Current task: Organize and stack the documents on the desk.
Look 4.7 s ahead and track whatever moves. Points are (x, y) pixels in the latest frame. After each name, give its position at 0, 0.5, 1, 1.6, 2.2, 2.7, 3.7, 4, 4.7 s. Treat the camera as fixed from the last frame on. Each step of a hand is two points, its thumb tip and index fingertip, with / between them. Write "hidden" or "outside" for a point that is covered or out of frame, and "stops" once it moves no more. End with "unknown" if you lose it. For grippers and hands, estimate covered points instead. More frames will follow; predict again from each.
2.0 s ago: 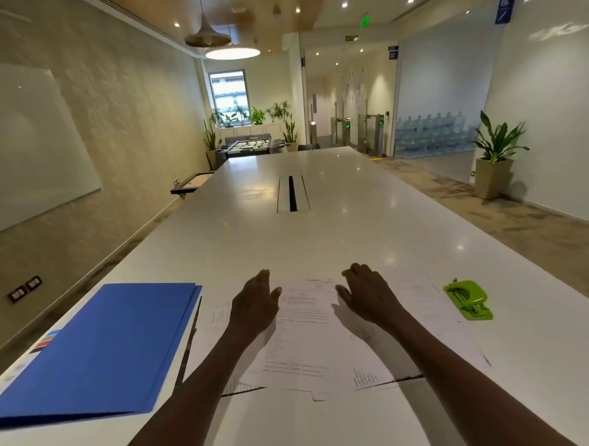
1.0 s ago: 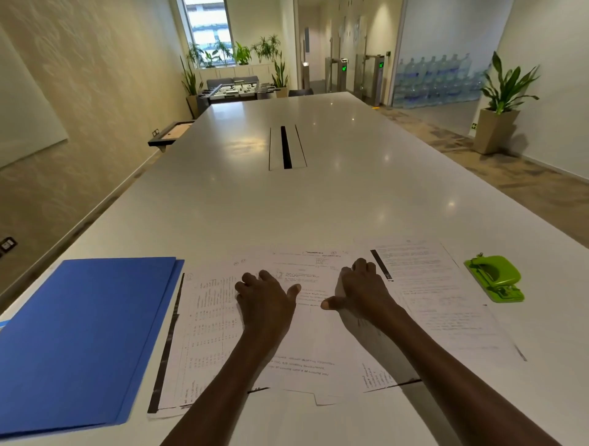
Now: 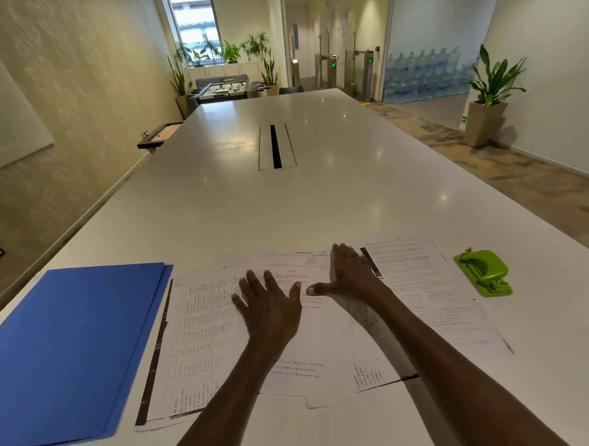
typed sheet with round stamp: (302, 324) (301, 320) (301, 314) (299, 212) (293, 251) (301, 279) (294, 264) (284, 257) hidden
text sheet with thin black margin line: (429, 294) (429, 294) (429, 294) (429, 294) (429, 294) (424, 299) (417, 191) (356, 181) (309, 228)
left hand: (295, 282)/(262, 270) (295, 283)/(263, 269) (293, 283)/(261, 269) (263, 210)/(254, 207) (268, 248)/(262, 238) (276, 270)/(271, 259) (271, 255)/(276, 244) (273, 242)/(279, 236) (275, 220)/(285, 220)
right hand: (306, 291)/(337, 242) (307, 294)/(321, 239) (320, 279)/(323, 262) (344, 186)/(346, 169) (389, 254)/(411, 245) (400, 288)/(445, 273) (418, 170)/(433, 159) (391, 159)/(408, 147) (349, 219)/(373, 201)

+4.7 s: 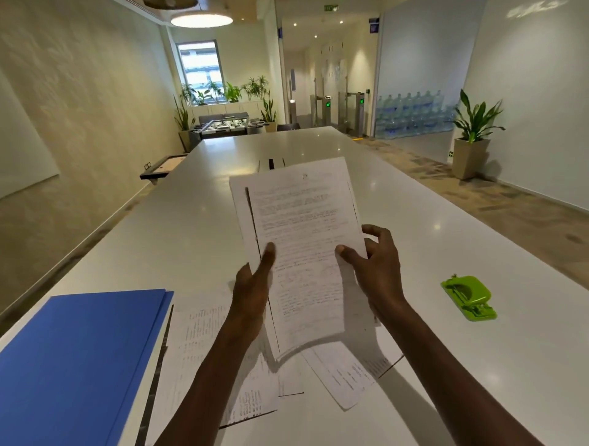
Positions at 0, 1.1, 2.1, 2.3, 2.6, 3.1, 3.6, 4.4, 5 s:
text sheet with thin black margin line: (304, 253) (260, 279) (255, 266) (249, 268) hidden hidden hidden hidden hidden
signed sheet with short black bar: (350, 357) (343, 337) (341, 241) (316, 254) (315, 265) (325, 230) (325, 244) (223, 231) (233, 244)
table-printed sheets with black edge: (200, 351) (200, 351) (200, 351) (200, 351) (200, 351) (200, 351) (200, 351) (217, 384) (312, 355)
left hand: (273, 247)/(282, 247) (239, 289)/(232, 279) (235, 273)/(231, 265) (264, 279)/(265, 271) (278, 282)/(287, 276) (293, 246)/(287, 241) (301, 263)/(290, 260) (221, 240)/(206, 238) (228, 254)/(214, 248)
right hand: (341, 246)/(361, 229) (339, 323)/(371, 295) (371, 221)/(378, 216) (356, 236)/(362, 234) (353, 249)/(360, 245) (364, 237)/(368, 235) (358, 250)/(361, 244) (261, 373)/(265, 333) (365, 346)/(348, 314)

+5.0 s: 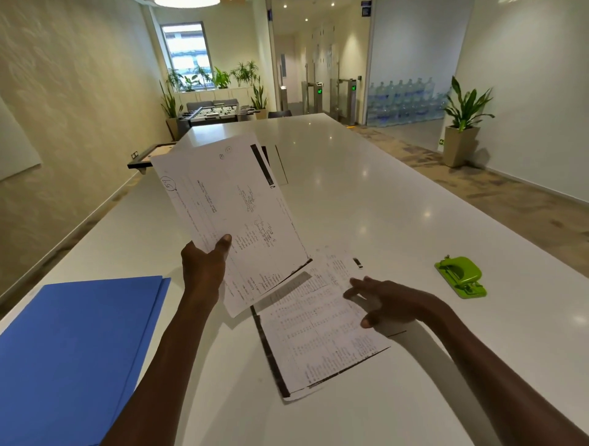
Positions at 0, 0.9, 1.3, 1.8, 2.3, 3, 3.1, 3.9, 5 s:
signed sheet with short black bar: (235, 223) (242, 233) (246, 232) (246, 235) (244, 234) (237, 231) (238, 232) (255, 241) hidden
table-printed sheets with black edge: (318, 326) (334, 311) (332, 305) (331, 304) (335, 301) (364, 235) (367, 217) (327, 227) (330, 207)
left hand: (226, 237)/(212, 232) (232, 247)/(217, 241) (235, 247)/(222, 240) (236, 248)/(222, 240) (234, 247)/(221, 239) (225, 241)/(213, 235) (225, 240)/(214, 235) (271, 242)/(282, 243) (282, 221)/(276, 212)
right hand: (363, 324)/(345, 295) (351, 291)/(364, 277) (333, 292)/(354, 278) (334, 297)/(364, 274) (339, 294)/(364, 272) (388, 235)/(400, 238) (392, 221)/(398, 223) (352, 236)/(345, 228) (352, 219)/(353, 213)

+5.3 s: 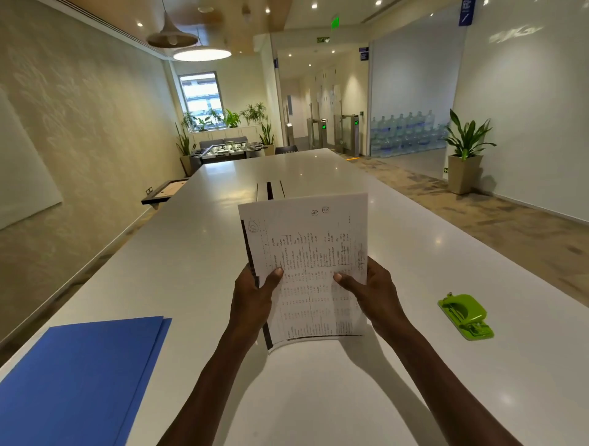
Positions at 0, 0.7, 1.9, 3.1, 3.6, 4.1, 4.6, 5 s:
table-printed sheets with black edge: (308, 271) (286, 238) (320, 285) (317, 269) (327, 267) (334, 263) (347, 283) (361, 291)
left hand: (279, 269)/(272, 258) (275, 260)/(269, 251) (270, 299)/(268, 288) (266, 283)/(260, 273) (272, 241)/(257, 210) (311, 271)/(298, 260) (324, 297)/(311, 285) (336, 291)/(331, 283)
right hand: (336, 272)/(340, 260) (354, 272)/(357, 261) (370, 281)/(369, 265) (365, 262)/(404, 222) (340, 253)/(339, 244) (359, 257)/(362, 247) (370, 290)/(375, 276) (397, 274)/(396, 260)

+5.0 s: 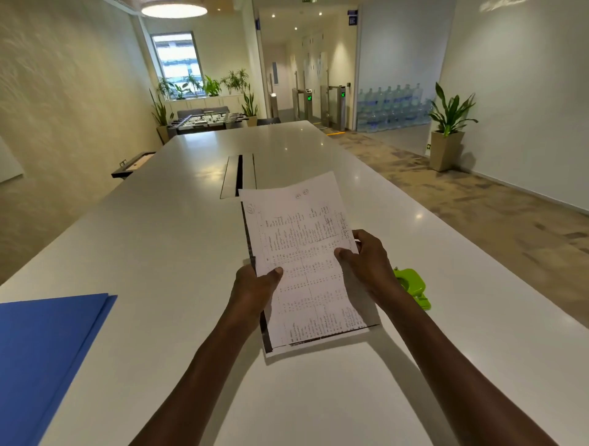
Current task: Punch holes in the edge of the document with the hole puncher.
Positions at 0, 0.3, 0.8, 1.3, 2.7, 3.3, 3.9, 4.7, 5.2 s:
table-printed sheets with black edge: (304, 267) (319, 286) (326, 294) (349, 304) (360, 307) (371, 314) (371, 314) (370, 318) (368, 319)
left hand: (278, 266)/(275, 259) (280, 279)/(286, 279) (285, 295)/(289, 292) (310, 300)/(316, 298) (322, 294)/(326, 292) (332, 300)/(337, 300) (332, 299)/(339, 300) (331, 301)/(338, 302) (329, 302)/(336, 305)
right hand: (340, 249)/(340, 236) (348, 264)/(351, 253) (372, 260)/(378, 257) (403, 270)/(408, 270) (404, 270)/(410, 270) (405, 269)/(413, 273) (407, 280)/(420, 276) (407, 284)/(427, 294) (408, 280)/(422, 285)

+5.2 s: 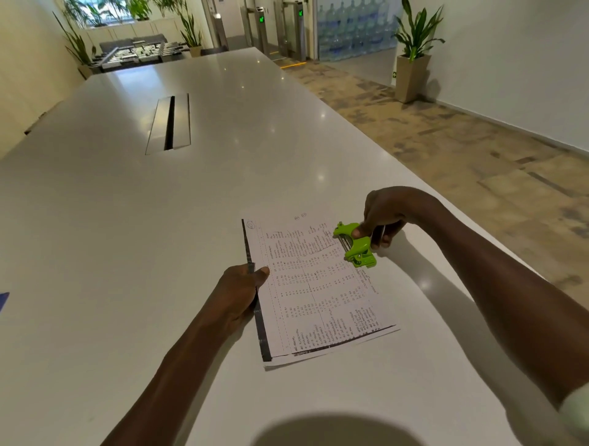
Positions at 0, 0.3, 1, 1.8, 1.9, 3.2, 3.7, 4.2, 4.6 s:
table-printed sheets with black edge: (311, 284) (310, 284) (267, 281) (175, 317) (176, 325) (171, 337) (160, 342) stops
left hand: (266, 271)/(275, 273) (266, 272)/(275, 273) (229, 274)/(236, 272) (138, 303)/(147, 300) (129, 309)/(137, 310) (116, 319)/(118, 327) (113, 316)/(90, 297) (45, 335)/outside outside
right hand: (354, 236)/(370, 239) (354, 238)/(368, 237) (351, 236)/(370, 238) (244, 271)/(253, 277) (239, 277)/(250, 281) (240, 288)/(251, 295) (225, 269)/(238, 251) (144, 292)/(175, 240) (10, 350)/(52, 298)

